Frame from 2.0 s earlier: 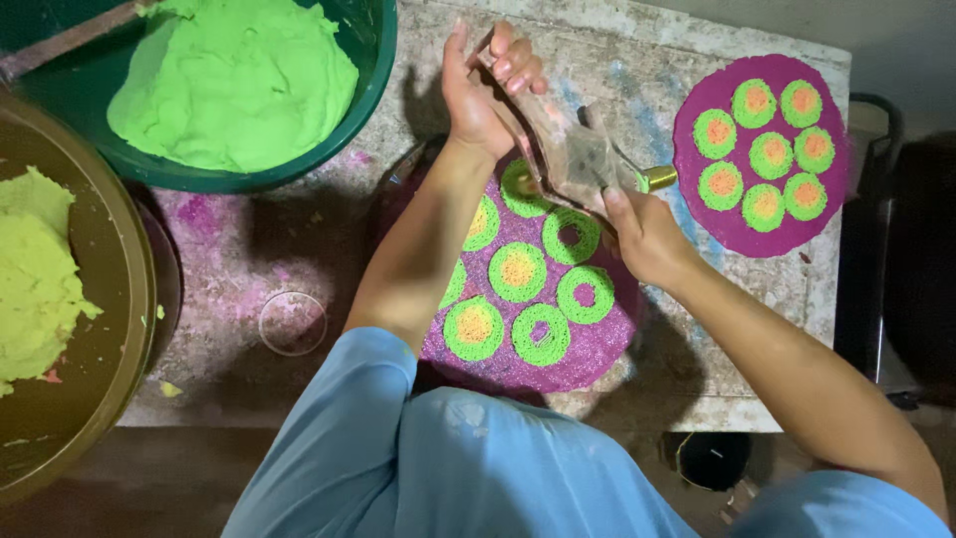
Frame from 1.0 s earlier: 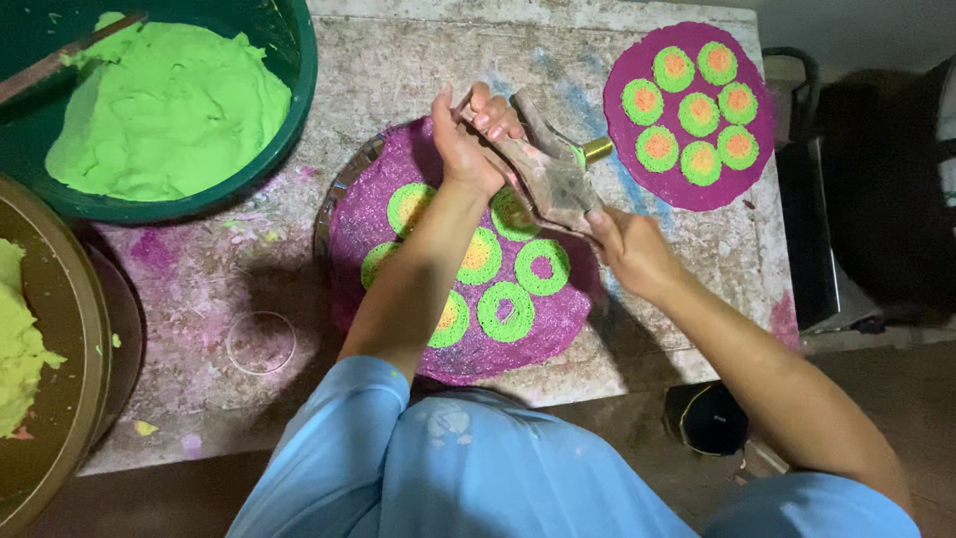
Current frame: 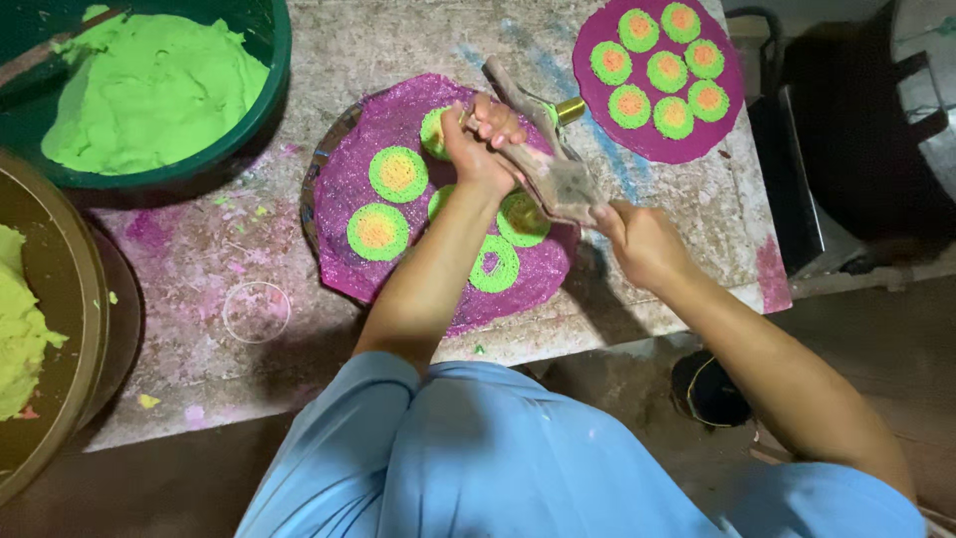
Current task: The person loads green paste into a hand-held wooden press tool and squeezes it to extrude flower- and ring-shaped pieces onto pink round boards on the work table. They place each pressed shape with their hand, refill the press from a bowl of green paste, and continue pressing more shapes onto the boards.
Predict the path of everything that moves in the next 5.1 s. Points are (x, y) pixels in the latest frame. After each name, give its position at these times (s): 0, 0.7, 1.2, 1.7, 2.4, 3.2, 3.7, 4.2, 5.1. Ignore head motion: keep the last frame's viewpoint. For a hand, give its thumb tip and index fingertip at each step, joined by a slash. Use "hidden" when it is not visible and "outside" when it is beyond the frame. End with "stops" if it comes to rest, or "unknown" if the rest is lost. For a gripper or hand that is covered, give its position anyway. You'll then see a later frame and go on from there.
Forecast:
wooden press with brass nozzle and yellow paste: (559, 187) (238, 430) outside outside outside outside outside outside outside
left hand: (452, 82)/(474, 106) (292, 500)/(298, 447) outside outside outside outside outside outside outside
right hand: (593, 210)/(604, 224) (282, 418)/(246, 311) (26, 408)/(25, 362) outside outside outside outside outside outside

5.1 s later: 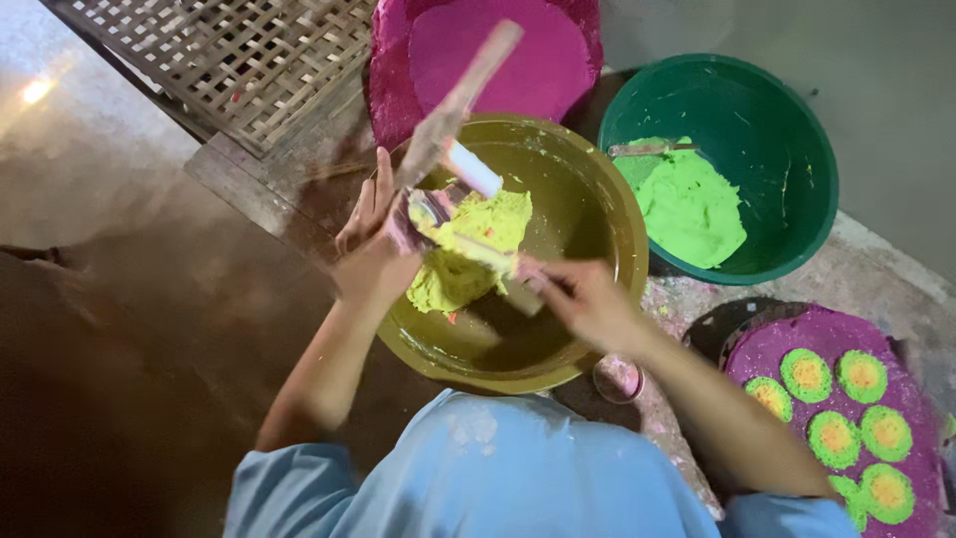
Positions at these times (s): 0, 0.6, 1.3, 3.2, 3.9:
wooden press with brass nozzle and yellow paste: (427, 202) (293, 182) (729, 499) outside outside
pink round mat with eight pressed flowers: (834, 430) (834, 430) (834, 430) (834, 430) (811, 457)
wooden spatula with yellow paste: (490, 256) (486, 240) (420, 304) stops
left hand: (432, 221)/(398, 172) (322, 208)/(314, 191) (720, 510)/(728, 471) unknown
right hand: (524, 278)/(508, 263) (532, 276)/(517, 221) outside outside outside

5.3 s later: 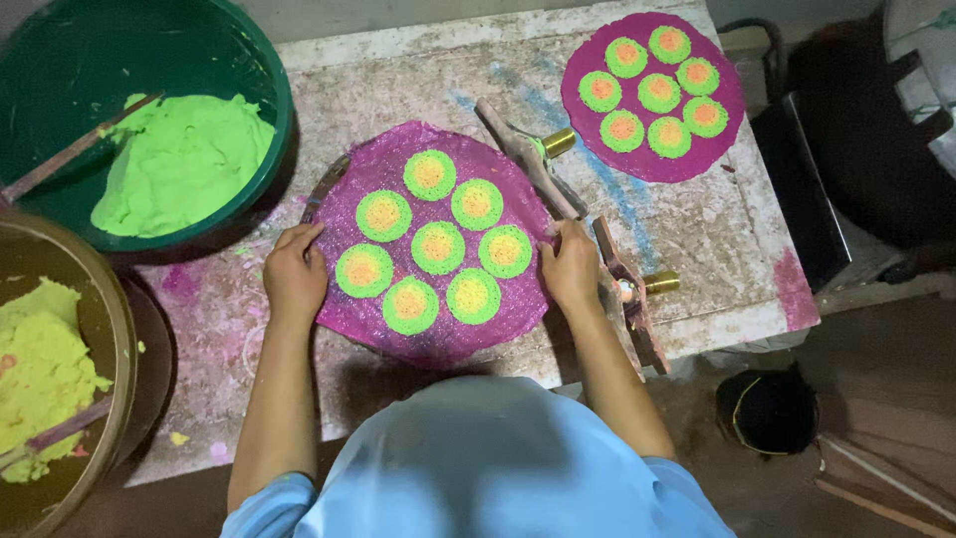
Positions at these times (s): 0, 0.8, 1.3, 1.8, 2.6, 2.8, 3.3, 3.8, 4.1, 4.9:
wooden press with brass nozzle and green paste: (527, 154) (527, 154) (527, 154) (532, 153) (580, 139) (549, 159) (233, 452) (138, 517) outside outside
pink round mat with eight pressed flowers: (435, 247) (659, 187) (694, 193) (679, 167) stops
pink round mat: hidden (436, 254) (436, 254) (431, 242) (412, 234) stops
thin white plastic ring: hidden hidden hidden hidden (270, 323) (344, 273) (367, 267) stops
wooden spatula with green paste: (78, 148) (78, 148) (78, 148) (78, 148) (78, 148) (78, 148) (78, 148) (78, 148) (78, 148) (108, 69)
left hand: (317, 239)/(325, 212) (597, 142)/(618, 101) (538, 166)/(549, 138) (348, 271)/(314, 237) (271, 353)/(266, 345) (320, 315)/(321, 302) (194, 508)/(222, 460) (68, 494)/(98, 469) outside outside
right hand: (538, 239)/(550, 224) (822, 160)/(835, 141) (765, 248)/(786, 220) (567, 202)/(583, 154) (559, 219)/(557, 214) (531, 246)/(516, 236) (273, 455)/(261, 382) (91, 510)/(154, 457) outside (77, 64)/(87, 55)

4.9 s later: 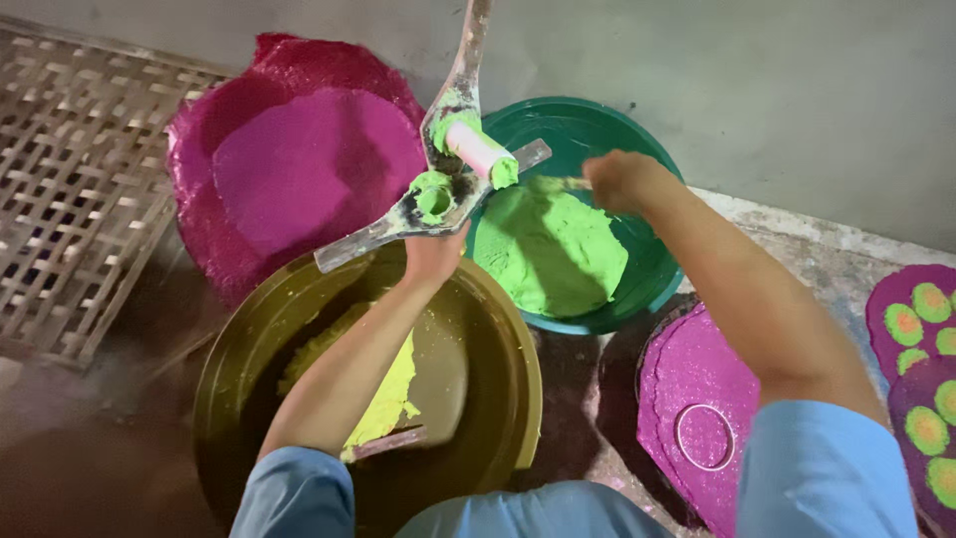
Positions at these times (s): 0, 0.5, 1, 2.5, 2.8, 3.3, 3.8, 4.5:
wooden press with brass nozzle and green paste: (445, 179) (461, 181) (471, 242) (486, 243) (526, 303) (506, 313) (496, 312) (465, 242)
wooden spatula with green paste: (560, 184) (529, 217) (588, 250) (560, 304) (548, 305) (537, 325) (518, 314) (550, 297)
left hand: (475, 209)/(471, 189) (495, 187)/(481, 160) (511, 250)/(491, 188) (486, 260)/(480, 214) (533, 331)/(537, 270) (512, 339)/(512, 264) (494, 334)/(508, 274) (492, 258)/(482, 226)
right hand: (582, 191)/(581, 182) (547, 229)/(534, 227) (654, 281)/(622, 272) (608, 346)/(601, 331) (589, 344)/(583, 331) (599, 374)/(590, 351) (577, 385)/(577, 364) (580, 347)/(567, 317)

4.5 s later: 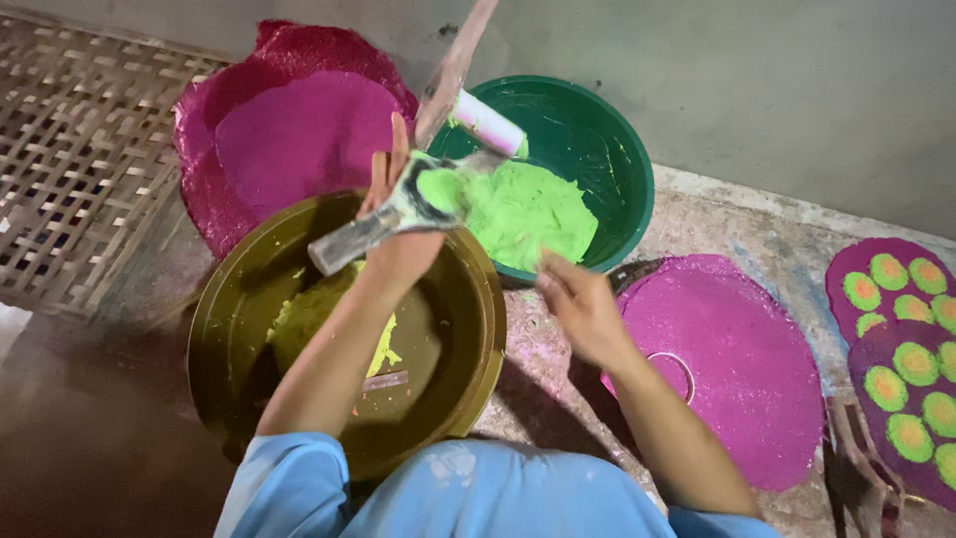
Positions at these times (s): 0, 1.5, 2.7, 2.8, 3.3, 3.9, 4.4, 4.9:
wooden press with brass nozzle and green paste: (430, 179) (280, 315) (888, 526) outside (851, 525) (787, 421) (744, 383) (734, 380)
wooden spatula with green paste: (515, 247) (563, 258) stops
left hand: (456, 197)/(446, 167) (333, 351)/(285, 295) outside/(821, 506) outside/(829, 526) (804, 533)/(815, 487) (699, 347)/(744, 308) (638, 306)/(652, 293) (630, 300)/(644, 296)
right hand: (536, 279)/(526, 255) (404, 295)/(394, 281) outside outside outside (880, 466)/(800, 456) (813, 412)/(782, 440) (791, 407)/(787, 453)

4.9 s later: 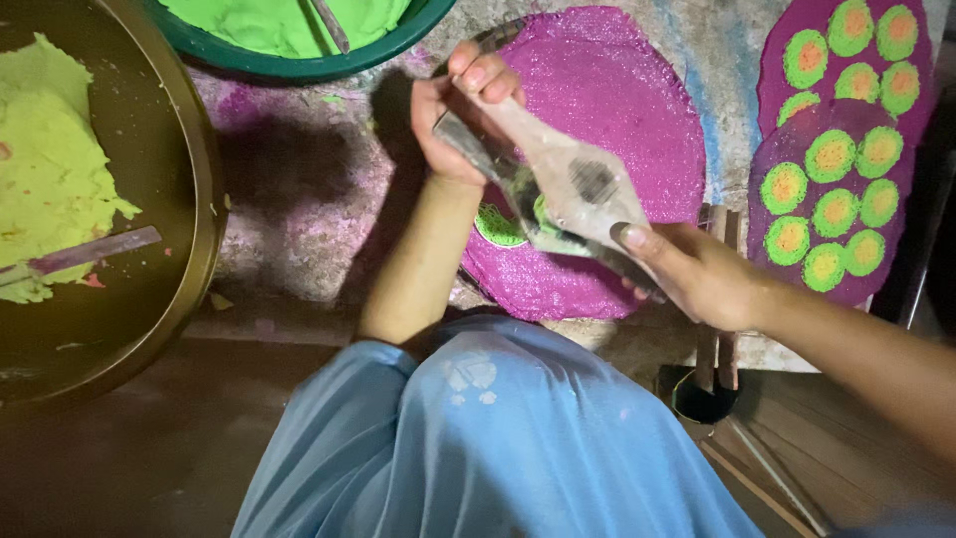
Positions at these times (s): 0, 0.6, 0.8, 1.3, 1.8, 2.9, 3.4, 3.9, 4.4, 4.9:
wooden press with brass nozzle and green paste: (568, 194) (540, 198) (616, 232) (740, 240) (759, 255) (557, 162) (562, 150) (541, 169) (748, 168) (779, 206)
thin white plastic ring: (503, 214) (503, 214) (503, 214) (537, 175) (525, 197) (525, 197) (525, 197) (525, 197) (511, 188) (532, 93)
left hand: (431, 78)/(454, 70) (405, 66)/(442, 75) (477, 142)/(512, 101) (514, 216)/(521, 99) (471, 179)/(465, 130) (380, 28)/(429, 56) (419, 27)/(446, 50) (405, 50)/(437, 78) (498, 229)/(521, 124) (502, 80)/outside
right hand: (627, 227)/(623, 272) (599, 242)/(594, 279) (683, 274)/(637, 295) (789, 313)/(682, 289) (798, 342)/(682, 288) (619, 186)/(616, 241) (605, 183)/(613, 197) (594, 193)/(601, 225) (814, 238)/(716, 232) (824, 288)/(728, 255)

